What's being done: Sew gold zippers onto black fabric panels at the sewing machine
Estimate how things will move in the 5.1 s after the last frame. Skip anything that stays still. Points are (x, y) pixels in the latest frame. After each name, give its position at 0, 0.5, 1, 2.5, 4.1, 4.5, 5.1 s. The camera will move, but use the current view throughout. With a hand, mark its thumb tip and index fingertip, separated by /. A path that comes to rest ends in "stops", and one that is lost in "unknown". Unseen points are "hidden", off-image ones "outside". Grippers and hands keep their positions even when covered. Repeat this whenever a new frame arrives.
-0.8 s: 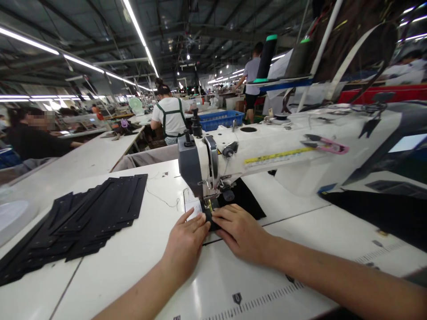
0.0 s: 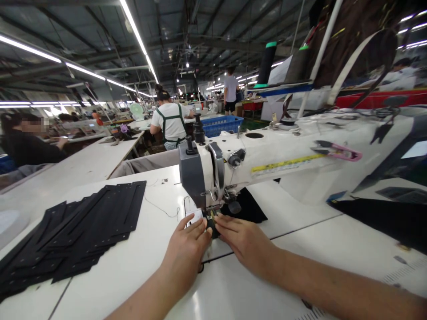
black fabric panel with gold zipper: (242, 208) (242, 205) (243, 204) (262, 245) (252, 229) (256, 240) (248, 243)
left hand: (208, 238)/(215, 233) (209, 231)/(214, 227) (209, 228)/(212, 228) (240, 257)/(245, 260) (283, 271)/(296, 252) (214, 246)/(219, 232) (208, 230)/(214, 229)
right hand: (223, 234)/(213, 228) (222, 226)/(212, 223) (220, 226)/(212, 224) outside unknown

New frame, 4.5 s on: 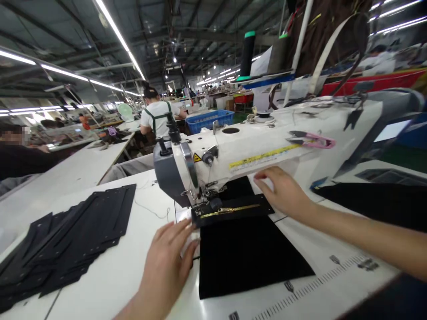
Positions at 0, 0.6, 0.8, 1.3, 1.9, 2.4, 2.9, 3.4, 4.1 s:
black fabric panel with gold zipper: (240, 233) (234, 236) (233, 237) (237, 240) (235, 237) (232, 233) (232, 232) (233, 231) (257, 249)
left hand: (200, 243)/(204, 229) (195, 228)/(202, 225) (198, 226)/(205, 225) (195, 229)/(202, 225) (194, 227)/(200, 222) (192, 222)/(199, 221) (193, 220)/(198, 220) (190, 227)/(199, 223) (196, 256)/(196, 253)
right hand: (248, 192)/(247, 193) (212, 224)/(203, 218) (212, 224)/(203, 220) (212, 221)/(205, 219) (213, 221)/(204, 217) (210, 217)/(203, 217) (210, 217)/(202, 217) (209, 217)/(205, 204) (238, 255)/(235, 225)

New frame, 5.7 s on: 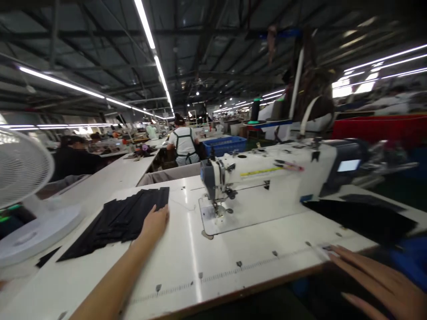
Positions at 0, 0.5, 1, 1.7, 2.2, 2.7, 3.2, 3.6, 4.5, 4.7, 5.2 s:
black fabric panel with gold zipper: (364, 220) (340, 204) (325, 261) (268, 267) (261, 268) (306, 282) (265, 264) (266, 262) (262, 253) stops
black slotted zipper trim strip: (157, 203) (173, 214) (190, 225) stops

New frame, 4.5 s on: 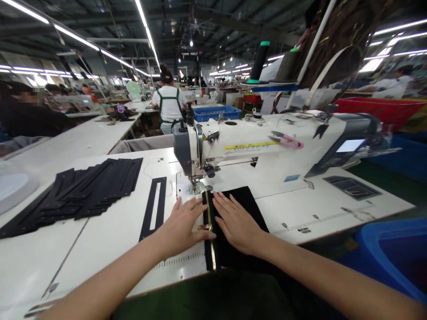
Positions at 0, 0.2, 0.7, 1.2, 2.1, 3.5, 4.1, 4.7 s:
black fabric panel with gold zipper: (234, 229) (233, 228) (235, 228) (229, 223) (229, 223) (227, 211) (229, 210) (227, 223)
black slotted zipper trim strip: (154, 208) (154, 208) (154, 208) (167, 240) hidden (198, 215) (200, 213) (202, 228)
left hand: (213, 238)/(210, 208) (204, 226)/(203, 225) (190, 238)/(195, 221) (160, 298)/(168, 232) unknown
right hand: (218, 216)/(212, 199) (217, 218)/(211, 201) (217, 218)/(206, 199) (211, 216)/(199, 201) (214, 214)/(207, 201) (208, 223)/(197, 200) (208, 221)/(201, 196) (207, 222)/(195, 202)

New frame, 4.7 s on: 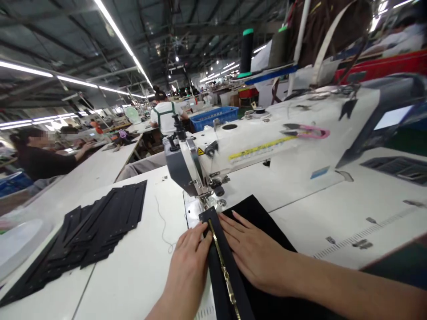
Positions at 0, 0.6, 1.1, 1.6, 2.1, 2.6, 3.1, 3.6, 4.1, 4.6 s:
black fabric panel with gold zipper: (254, 253) (247, 240) (241, 222) (240, 223) (246, 229) (244, 227) (245, 227) (243, 222) (237, 209) (235, 202)
black slotted zipper trim strip: (223, 267) (218, 256) (215, 231) (215, 231) (219, 237) (217, 241) (217, 237) (217, 231) (213, 216) (209, 212)
left hand: (200, 246)/(214, 231) (204, 239)/(213, 227) (205, 226)/(213, 215) (206, 226)/(213, 215) (203, 222)/(213, 213) (201, 225)/(212, 214) (209, 245)/(218, 233) (209, 236)/(218, 228) (206, 219)/(212, 215) (202, 224)/(211, 213)
right hand: (228, 254)/(208, 229) (229, 244)/(208, 223) (227, 229)/(206, 211) (226, 228)/(206, 210) (223, 228)/(207, 210) (231, 263)/(218, 249) (239, 287)/(227, 276) (238, 276)/(226, 271) (225, 246)/(218, 246) (216, 229)/(215, 224)

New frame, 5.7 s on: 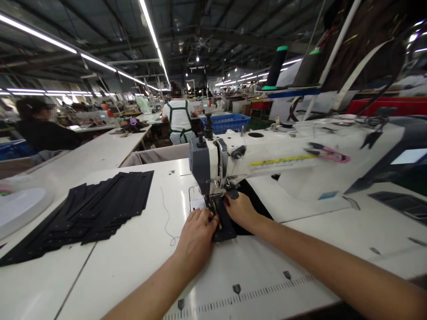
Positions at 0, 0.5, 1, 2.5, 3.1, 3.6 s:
black fabric panel with gold zipper: (242, 210) (245, 208) (242, 199) (241, 194) (241, 194) (259, 211)
black slotted zipper trim strip: (220, 219) (222, 217) (218, 209) (216, 203) (216, 204) (234, 195)
left hand: (207, 232)/(221, 220) (214, 236)/(224, 232) (215, 220)/(220, 220) (212, 210)/(213, 212) (210, 207)/(213, 211) (234, 236)/(239, 223)
right hand: (225, 202)/(223, 203) (231, 239)/(219, 238) (227, 221)/(220, 227) (226, 212)/(218, 213) (225, 211)/(216, 214) (250, 238)/(244, 239)

